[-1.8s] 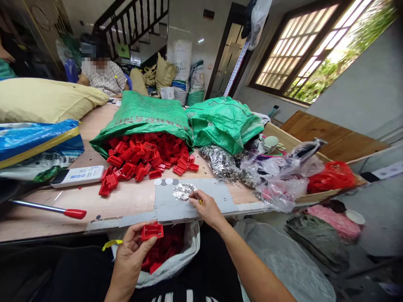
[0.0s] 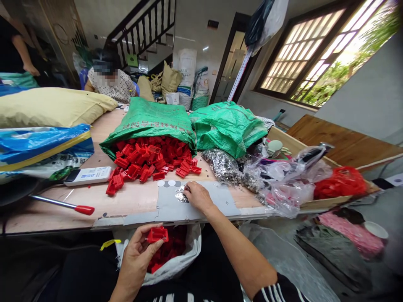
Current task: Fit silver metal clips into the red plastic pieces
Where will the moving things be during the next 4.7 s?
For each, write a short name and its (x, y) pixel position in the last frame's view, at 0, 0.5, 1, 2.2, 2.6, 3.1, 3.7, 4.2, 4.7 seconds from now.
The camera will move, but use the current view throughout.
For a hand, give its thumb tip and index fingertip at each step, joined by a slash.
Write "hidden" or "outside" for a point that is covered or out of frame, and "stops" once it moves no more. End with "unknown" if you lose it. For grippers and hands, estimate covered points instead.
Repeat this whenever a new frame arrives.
red plastic piece: (158, 234) (158, 234) (158, 235) (160, 236) (160, 236) (159, 236) (158, 235) (158, 225) (160, 226)
small metal tool with yellow handle: (186, 190) (191, 186) (188, 191) (201, 189) (201, 189) (204, 187) (205, 190) (175, 220) (173, 229)
silver metal clip: hidden hidden hidden hidden hidden hidden (200, 191) (169, 219) (167, 228)
left hand: (162, 239)/(159, 226) (162, 238)/(159, 226) (163, 239)/(160, 227) (164, 238)/(159, 227) (164, 238)/(159, 227) (164, 239)/(159, 228) (162, 236)/(158, 225) (157, 227)/(156, 209) (159, 226)/(162, 209)
right hand: (186, 191)/(186, 191) (190, 190)/(190, 192) (188, 193)/(188, 193) (203, 191)/(200, 191) (199, 192)/(201, 193) (202, 191)/(202, 191) (203, 191)/(201, 192) (170, 224)/(169, 226) (169, 236)/(168, 233)

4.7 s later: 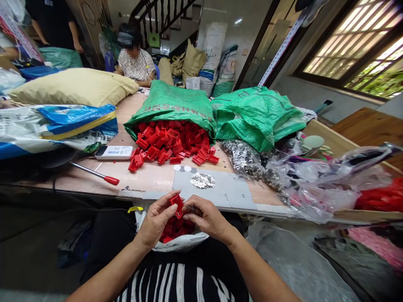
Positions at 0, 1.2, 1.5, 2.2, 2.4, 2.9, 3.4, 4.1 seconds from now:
red plastic piece: (177, 206) (181, 193) (181, 194) (181, 194) (180, 195) (180, 207) (182, 211) hidden
small metal tool with yellow handle: (188, 211) (192, 198) (192, 199) (189, 201) (194, 198) hidden hidden (265, 192)
left hand: (176, 205)/(179, 191) (185, 200)/(189, 190) (185, 199)/(187, 192) (182, 199)/(186, 191) (184, 201)/(185, 192) (177, 200)/(179, 200) (179, 204)/(180, 206) (172, 215)/(168, 212)
right hand: (185, 215)/(183, 213) (195, 199)/(189, 198) (195, 200)/(187, 198) (192, 200)/(187, 200) (196, 201)/(190, 197) (188, 212)/(181, 199) (193, 207)/(183, 206) (262, 196)/(260, 188)

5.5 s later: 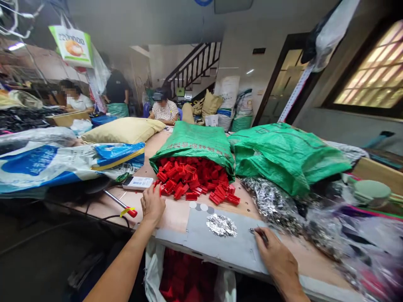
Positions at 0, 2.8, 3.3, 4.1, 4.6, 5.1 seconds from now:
red plastic piece: hidden (185, 244) (182, 248) (175, 240) (179, 250) (180, 254)
small metal tool with yellow handle: (259, 234) hidden hidden (213, 242) (197, 251) (200, 253)
silver metal clip: (252, 230) hidden hidden (205, 240) (189, 250) (190, 249)
left hand: (163, 197)/(162, 185) (178, 234)/(185, 232) (180, 243)/(181, 238) (182, 246)/(177, 230) (183, 257)/(183, 239) (185, 261)/(184, 242)

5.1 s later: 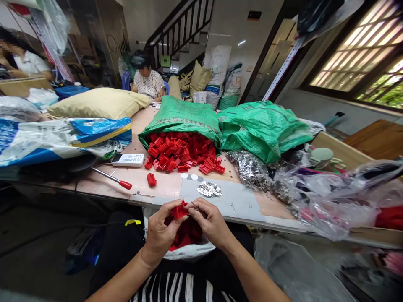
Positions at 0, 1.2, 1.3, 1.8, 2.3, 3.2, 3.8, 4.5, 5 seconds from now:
red plastic piece: (179, 211) (189, 224) (189, 224) (186, 217) (183, 215) (182, 210) (183, 209) (187, 212) (187, 200)
small metal tool with yellow handle: (196, 208) (203, 217) (203, 217) (214, 199) (213, 189) (214, 189) (196, 210) (204, 212) (199, 207)
left hand: (184, 216)/(182, 202) (193, 230)/(193, 216) (194, 230)/(193, 217) (190, 223)/(187, 212) (186, 219)/(184, 209) (184, 212)/(181, 202) (184, 209)/(182, 196) (187, 213)/(188, 199) (190, 206)/(192, 195)
right hand: (190, 209)/(186, 212) (197, 224)/(198, 219) (198, 225)/(198, 219) (207, 202)/(206, 201) (213, 190)/(212, 191) (215, 191)/(212, 191) (191, 214)/(191, 216) (197, 218)/(197, 212) (199, 211)/(195, 205)

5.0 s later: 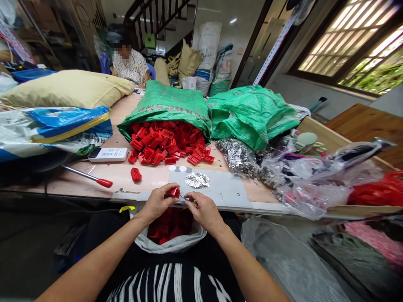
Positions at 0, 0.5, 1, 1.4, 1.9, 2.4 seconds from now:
red plastic piece: (174, 193) (176, 192) (176, 191) (172, 199) (174, 209) (175, 213)
left hand: (178, 199)/(180, 187) (179, 198)/(182, 187) (179, 198)/(182, 188) (177, 199)/(174, 194) (170, 202)/(174, 203) (170, 206)/(176, 206)
right hand: (188, 202)/(183, 197) (187, 200)/(182, 199) (184, 201)/(180, 200) (189, 208)/(183, 196) (182, 213)/(176, 206) (185, 210)/(177, 210)

